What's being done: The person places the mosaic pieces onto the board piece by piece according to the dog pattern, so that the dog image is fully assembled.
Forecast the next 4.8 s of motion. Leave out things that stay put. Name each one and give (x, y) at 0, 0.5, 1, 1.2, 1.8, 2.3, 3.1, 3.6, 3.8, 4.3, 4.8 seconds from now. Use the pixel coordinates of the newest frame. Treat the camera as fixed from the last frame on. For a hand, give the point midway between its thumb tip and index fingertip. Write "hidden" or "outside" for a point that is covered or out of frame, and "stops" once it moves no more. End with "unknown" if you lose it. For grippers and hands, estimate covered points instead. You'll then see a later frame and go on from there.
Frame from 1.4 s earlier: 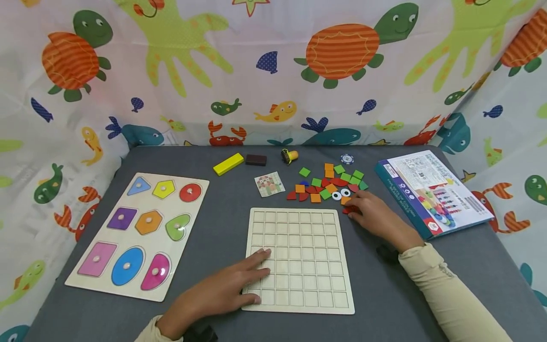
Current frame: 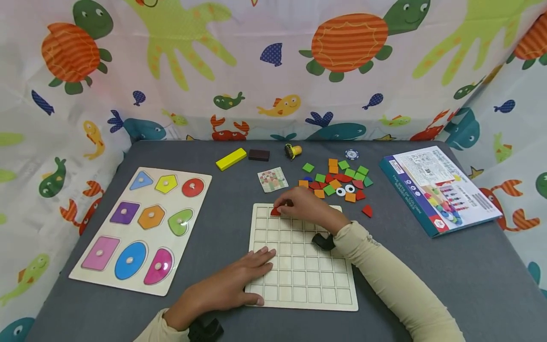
orange square tile: (350, 198) (350, 198) (350, 198) (350, 198) (349, 198) (344, 197) (285, 211) stops
right hand: (279, 209) (279, 208) (322, 193) (337, 189) (351, 196) (344, 193) (286, 208) (307, 202) (330, 199) (369, 204) (360, 205)

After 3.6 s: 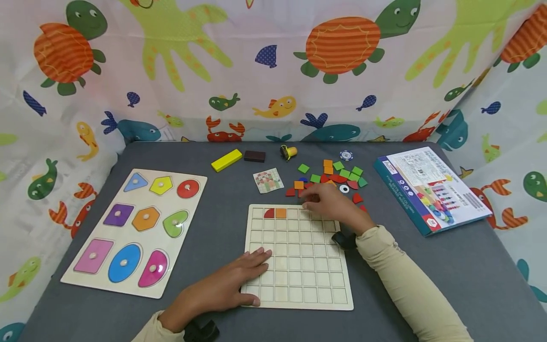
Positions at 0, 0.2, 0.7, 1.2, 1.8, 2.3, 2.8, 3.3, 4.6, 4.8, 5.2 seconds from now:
red quarter-circle tile: (363, 209) (363, 210) (362, 212) (356, 208) (304, 211) (291, 214) stops
red quarter-circle tile: (302, 193) (302, 193) (302, 193) (302, 193) (302, 193) (302, 193) (301, 193) (299, 194) (262, 215) (256, 222) (256, 225)
right hand: (303, 202) (325, 200) (364, 204) (355, 205) (306, 207) (291, 212) (299, 191) (300, 194) (263, 210) (258, 217) (256, 224)

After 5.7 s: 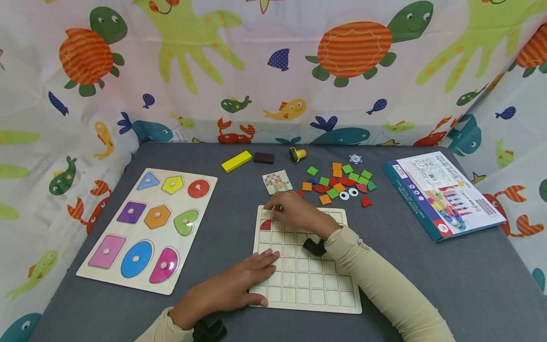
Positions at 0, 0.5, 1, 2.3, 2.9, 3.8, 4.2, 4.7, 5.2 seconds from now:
green square tile: (332, 193) (332, 193) (332, 193) (328, 192) (328, 194) (295, 203) (267, 229) (264, 237) (265, 236)
right hand: (270, 211) (298, 194) (332, 192) (328, 194) (328, 195) (296, 201) (269, 226) (265, 234) (290, 196)

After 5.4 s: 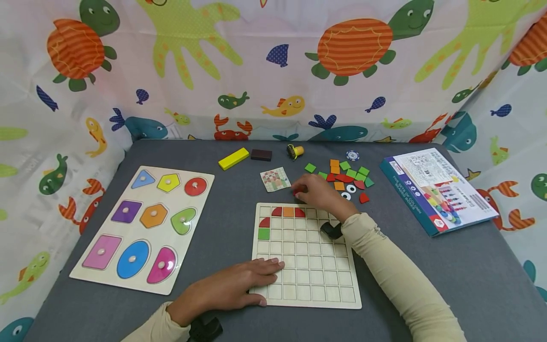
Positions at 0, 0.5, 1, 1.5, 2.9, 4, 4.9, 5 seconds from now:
red quarter-circle tile: (297, 192) (296, 190) (300, 188) (290, 199) (261, 247) stops
right hand: (295, 192) (296, 191) (300, 187) (292, 196) (262, 244) (291, 206) (343, 191) (345, 192)

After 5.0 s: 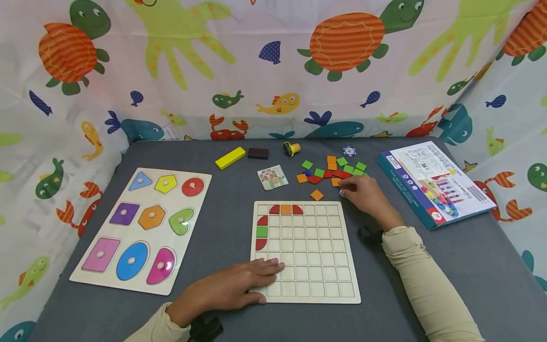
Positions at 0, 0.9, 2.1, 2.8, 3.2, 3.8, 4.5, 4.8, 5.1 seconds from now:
round white eye tile: (343, 192) (346, 192) (290, 206) (274, 220) stops
right hand: (342, 188) (344, 192) (290, 205) (275, 217) (274, 218) (273, 220) (285, 209) (303, 197) (320, 183)

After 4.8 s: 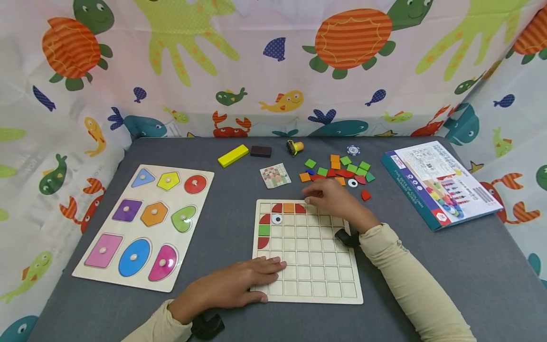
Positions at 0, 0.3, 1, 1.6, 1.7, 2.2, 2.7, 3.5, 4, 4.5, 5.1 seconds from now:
red triangle tile: (331, 173) (329, 174) (324, 176) (328, 177) (328, 178) (315, 188) (299, 207) (289, 220) stops
right hand: (306, 196) (323, 182) (319, 178) (327, 183) (327, 183) (316, 186) (300, 205) (290, 221) (301, 210) (326, 195) (352, 184)

